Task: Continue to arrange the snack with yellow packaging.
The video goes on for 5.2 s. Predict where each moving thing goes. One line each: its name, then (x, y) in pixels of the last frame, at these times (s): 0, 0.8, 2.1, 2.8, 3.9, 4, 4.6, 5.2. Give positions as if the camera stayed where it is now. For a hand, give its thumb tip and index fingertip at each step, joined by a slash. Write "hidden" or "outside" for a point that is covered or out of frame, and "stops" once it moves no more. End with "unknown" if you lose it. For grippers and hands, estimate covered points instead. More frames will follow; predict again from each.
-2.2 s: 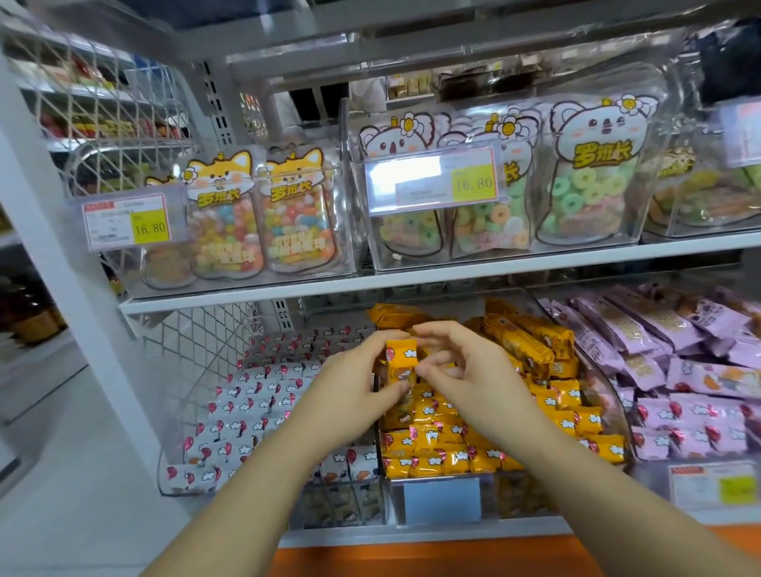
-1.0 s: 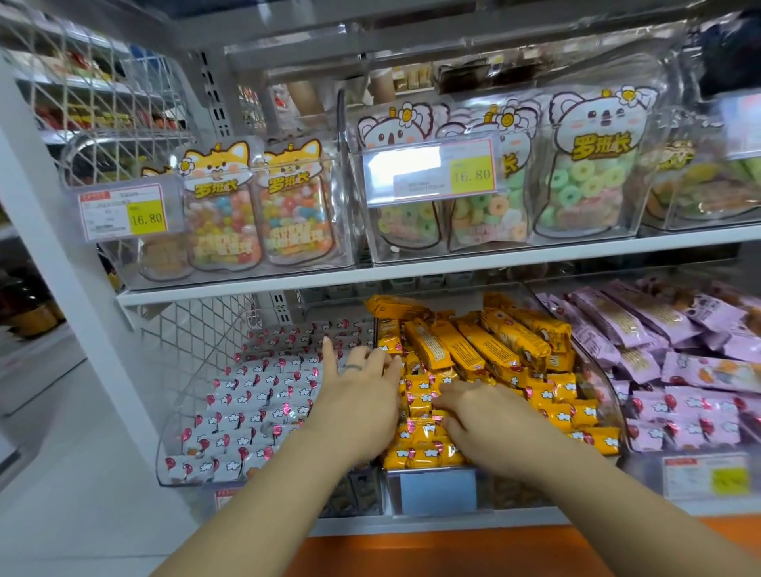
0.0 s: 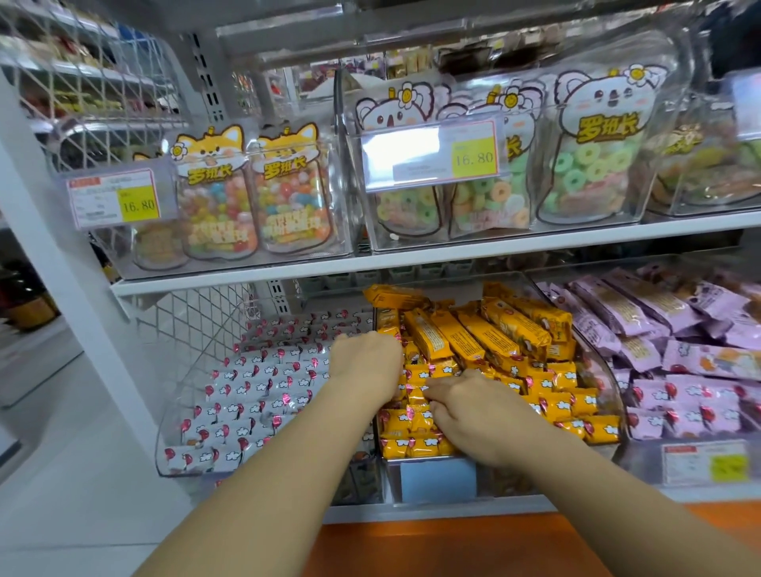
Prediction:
yellow snack bar: (487, 333) (487, 333) (495, 327) (487, 343) (512, 350) (507, 353) (500, 369) (491, 388)
left hand: (394, 377)/(392, 359) (395, 384)/(393, 366) (471, 395)/(474, 375) (460, 339)/(451, 334) (450, 366)/(459, 374) (449, 366)/(458, 372) (442, 371)/(452, 372) (458, 358)/(461, 363)
right hand: (427, 394)/(424, 396) (432, 402)/(413, 382) (510, 340)/(515, 341) (524, 331)/(532, 300) (519, 338)/(520, 310) (509, 342)/(507, 308) (502, 356)/(494, 335) (483, 376)/(474, 356)

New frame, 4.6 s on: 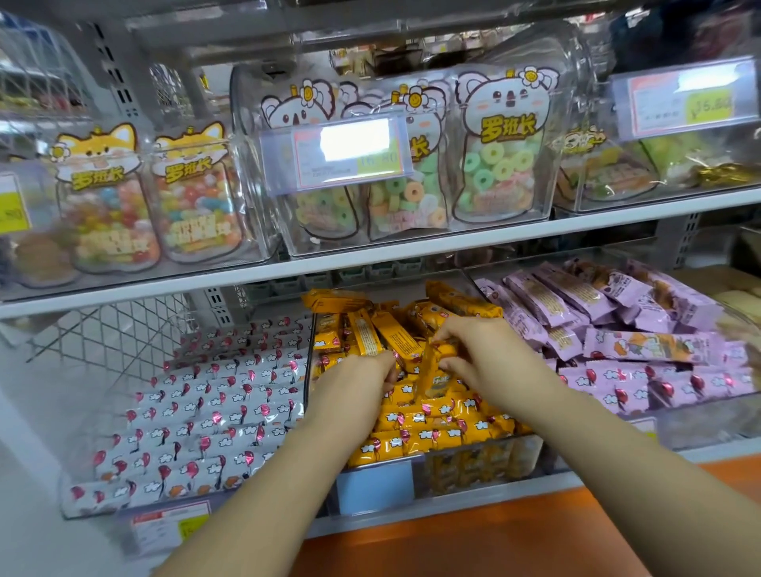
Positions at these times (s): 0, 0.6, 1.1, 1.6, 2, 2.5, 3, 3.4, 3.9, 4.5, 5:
yellow snack bar: (435, 369) (429, 388) hidden hidden hidden hidden hidden hidden hidden hidden hidden
yellow snack bar: (430, 318) (430, 318) (430, 318) (430, 318) (430, 318) (430, 318) (438, 318) (443, 322) (420, 316) (440, 323) (517, 315)
left hand: (380, 375)/(390, 375) (395, 360)/(398, 365) (394, 372)/(403, 382) (413, 361)/(424, 351) (471, 396)/(478, 366) (467, 379)/(476, 352) (499, 365)/(487, 350) (496, 366)/(492, 370) (473, 329)/(481, 318) (431, 352)/(442, 337) (485, 331)/(471, 297)
right hand: (436, 356)/(428, 335) (420, 376)/(412, 357) (440, 381)/(415, 379) (483, 357)/(440, 350) (512, 357)/(492, 353) (500, 374)/(482, 373) (527, 328)/(498, 315) (522, 335)/(494, 323) (509, 335)/(492, 323) (496, 316)/(477, 294) (538, 316)/(544, 315)

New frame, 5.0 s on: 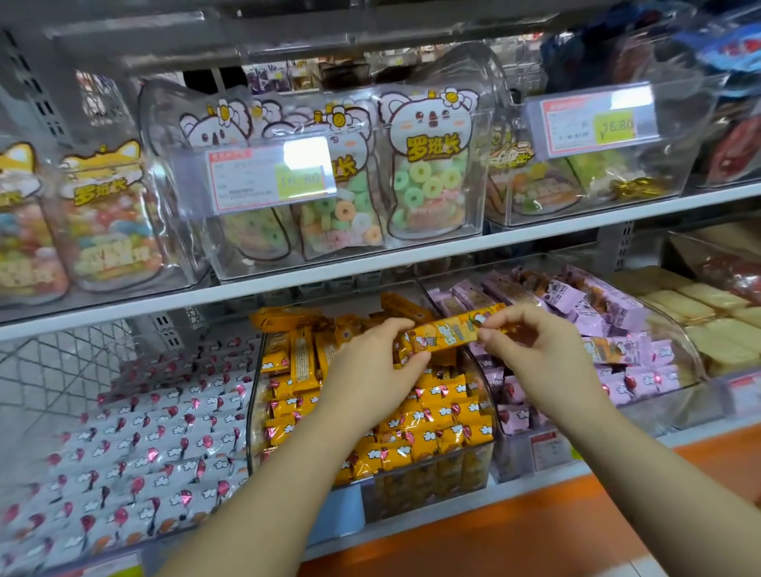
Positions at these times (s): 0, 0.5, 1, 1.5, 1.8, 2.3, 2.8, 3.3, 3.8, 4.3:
yellow snack bar: (452, 331) (486, 323) (495, 327) (454, 328) (434, 334) (440, 332) (437, 346) hidden hidden hidden
left hand: (431, 345)/(418, 310) (434, 326)/(428, 296) (444, 345)/(438, 316) (377, 388)/(396, 365) (361, 415)/(372, 401) (436, 328)/(424, 292) (440, 336)/(432, 315) (446, 366)/(438, 366) (423, 373)/(420, 361) (377, 350)/(394, 333)
right hand: (480, 328)/(484, 327) (486, 344)/(482, 326) (495, 340)/(494, 311) (459, 349)/(453, 313) (432, 351)/(439, 323) (438, 342)/(447, 314) (468, 328)/(460, 302) (478, 355)/(471, 357) (478, 354)/(468, 358) (449, 351)/(437, 340)

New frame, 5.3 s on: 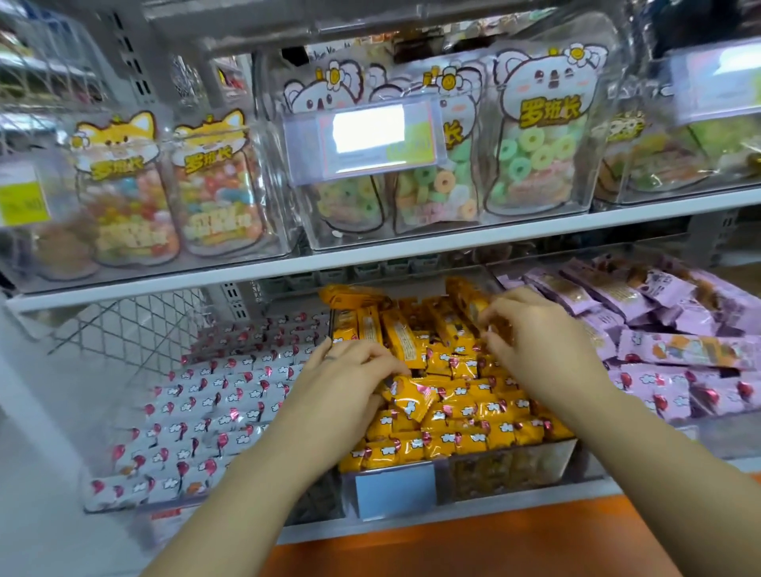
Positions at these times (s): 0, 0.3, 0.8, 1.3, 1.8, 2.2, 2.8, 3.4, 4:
yellow snack bar: (407, 394) (448, 343) (478, 338) (483, 323) (499, 323) (511, 314) (472, 320) (446, 335) (433, 349)
left hand: (386, 381)/(419, 353) (448, 354)/(458, 305) (440, 351)/(447, 318) (406, 341)/(419, 329) (438, 365)/(434, 353) (438, 347)/(436, 352) (420, 345)/(423, 353) (389, 354)/(394, 353) (378, 358)/(389, 355)
right hand: (486, 326)/(478, 318) (506, 359)/(492, 334) (492, 327)/(488, 299) (499, 320)/(494, 294) (488, 306)/(497, 297) (505, 298)/(518, 281) (477, 304)/(487, 282) (447, 322)/(453, 294) (423, 333)/(409, 306)

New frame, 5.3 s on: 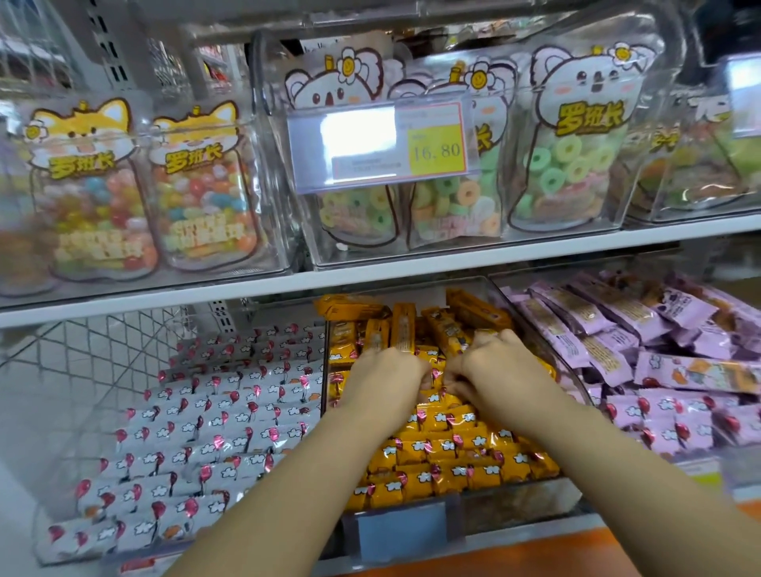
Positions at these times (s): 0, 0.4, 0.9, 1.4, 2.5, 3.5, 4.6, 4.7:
yellow snack bar: (447, 333) (447, 333) (520, 372) (561, 331) (478, 421) (494, 437) stops
yellow snack bar: (403, 330) (403, 330) (403, 330) hidden (460, 325) (493, 325) hidden hidden
left hand: (422, 376)/(427, 375) (449, 380)/(457, 357) (487, 420)/(482, 388) (448, 358)/(473, 327) (443, 349)/(435, 303) (446, 360)/(433, 351) (434, 363)/(435, 348) (434, 363)/(435, 349)
right hand: (440, 373)/(445, 379) (474, 342)/(464, 319) (540, 379)/(526, 343) (595, 347)/(584, 306) (499, 417)/(490, 369) (501, 311)/(497, 282) (477, 354)/(446, 341) (482, 369)/(448, 352)

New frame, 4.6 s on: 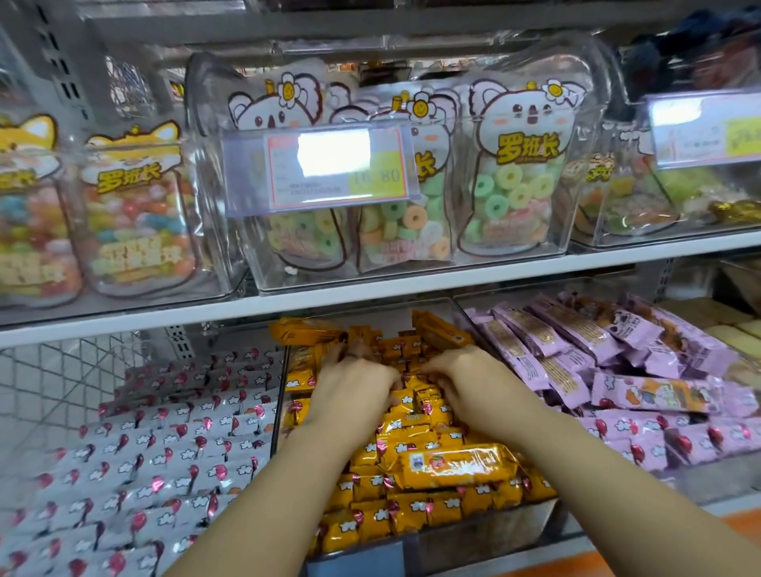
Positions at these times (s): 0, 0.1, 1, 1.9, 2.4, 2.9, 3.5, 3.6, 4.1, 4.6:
yellow snack bar: (455, 465) (455, 465) (455, 465) (455, 465) (455, 465) (455, 465) (455, 465) (452, 467) (442, 377) (412, 378)
yellow snack bar: hidden hidden hidden (453, 338) (444, 354) (430, 383) hidden hidden hidden hidden
yellow snack bar: (329, 373) (329, 373) (329, 373) (329, 373) (329, 373) hidden hidden hidden (361, 361) (360, 356)
left hand: (397, 388)/(398, 372) (397, 388)/(399, 374) (419, 372)/(420, 377) (412, 371)/(412, 357) (403, 354)/(401, 356) (403, 356)/(403, 353) (394, 386)/(398, 384) (405, 386)/(404, 384) (369, 385)/(372, 356) (327, 368)/(345, 346)
right hand: (440, 378)/(409, 365) (445, 394)/(412, 376) (463, 366)/(445, 358) (455, 326)/(457, 300) (451, 330)/(444, 307) (428, 372)/(417, 351) (427, 416)/(435, 408) (452, 477)/(442, 434) (448, 361)/(441, 355) (412, 379)/(413, 350)

